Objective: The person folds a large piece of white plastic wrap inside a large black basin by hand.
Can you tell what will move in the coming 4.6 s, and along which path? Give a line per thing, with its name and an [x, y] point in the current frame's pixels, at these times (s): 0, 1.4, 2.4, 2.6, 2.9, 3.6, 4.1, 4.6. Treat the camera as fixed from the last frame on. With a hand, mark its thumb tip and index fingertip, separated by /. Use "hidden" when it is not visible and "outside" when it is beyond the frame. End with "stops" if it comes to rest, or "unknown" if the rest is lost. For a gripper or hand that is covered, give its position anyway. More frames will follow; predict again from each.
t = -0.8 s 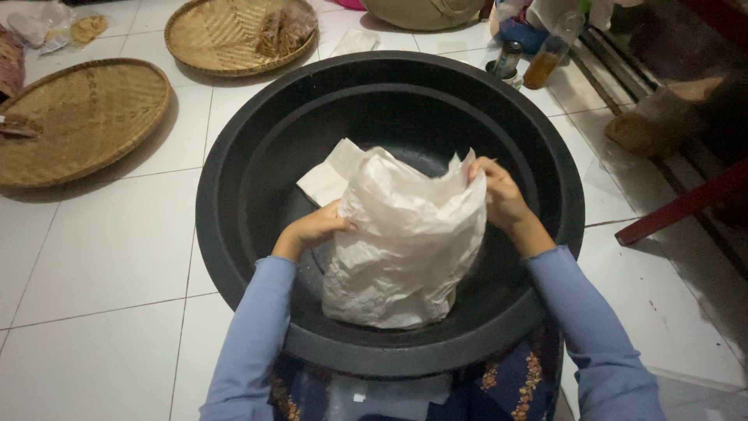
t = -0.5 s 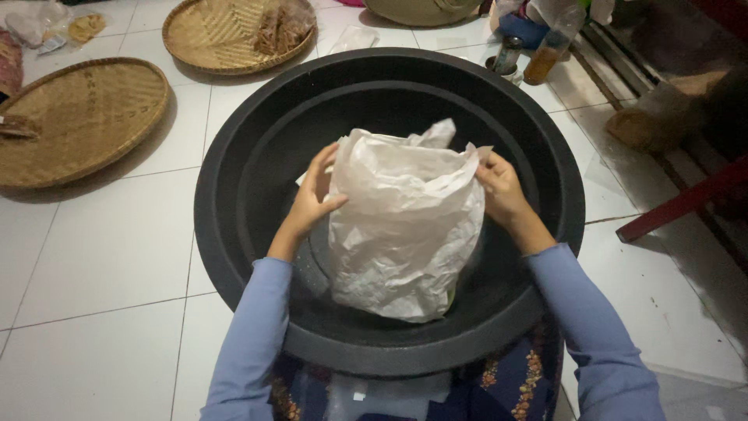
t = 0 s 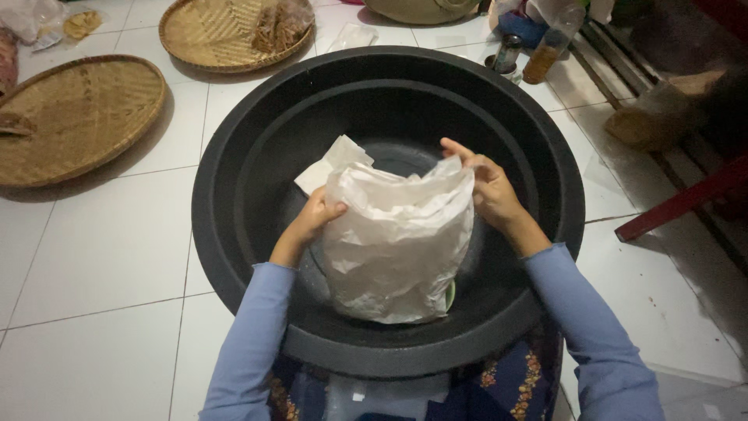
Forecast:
large white plastic wrap: [397, 243] [394, 228] [382, 217] [380, 212] [381, 211] [396, 196] [398, 201] [392, 196]
left hand: [345, 206]/[356, 183] [337, 186]/[314, 180] [328, 184]/[331, 167] [329, 180]/[327, 168] [329, 178]/[326, 168] [343, 194]/[341, 171] [337, 184]/[339, 163] [325, 177]/[327, 160]
right hand: [464, 176]/[462, 170] [469, 165]/[463, 155] [440, 207]/[432, 164] [430, 195]/[425, 175] [428, 192]/[431, 160] [432, 191]/[428, 181] [439, 178]/[436, 161] [438, 185]/[433, 169]

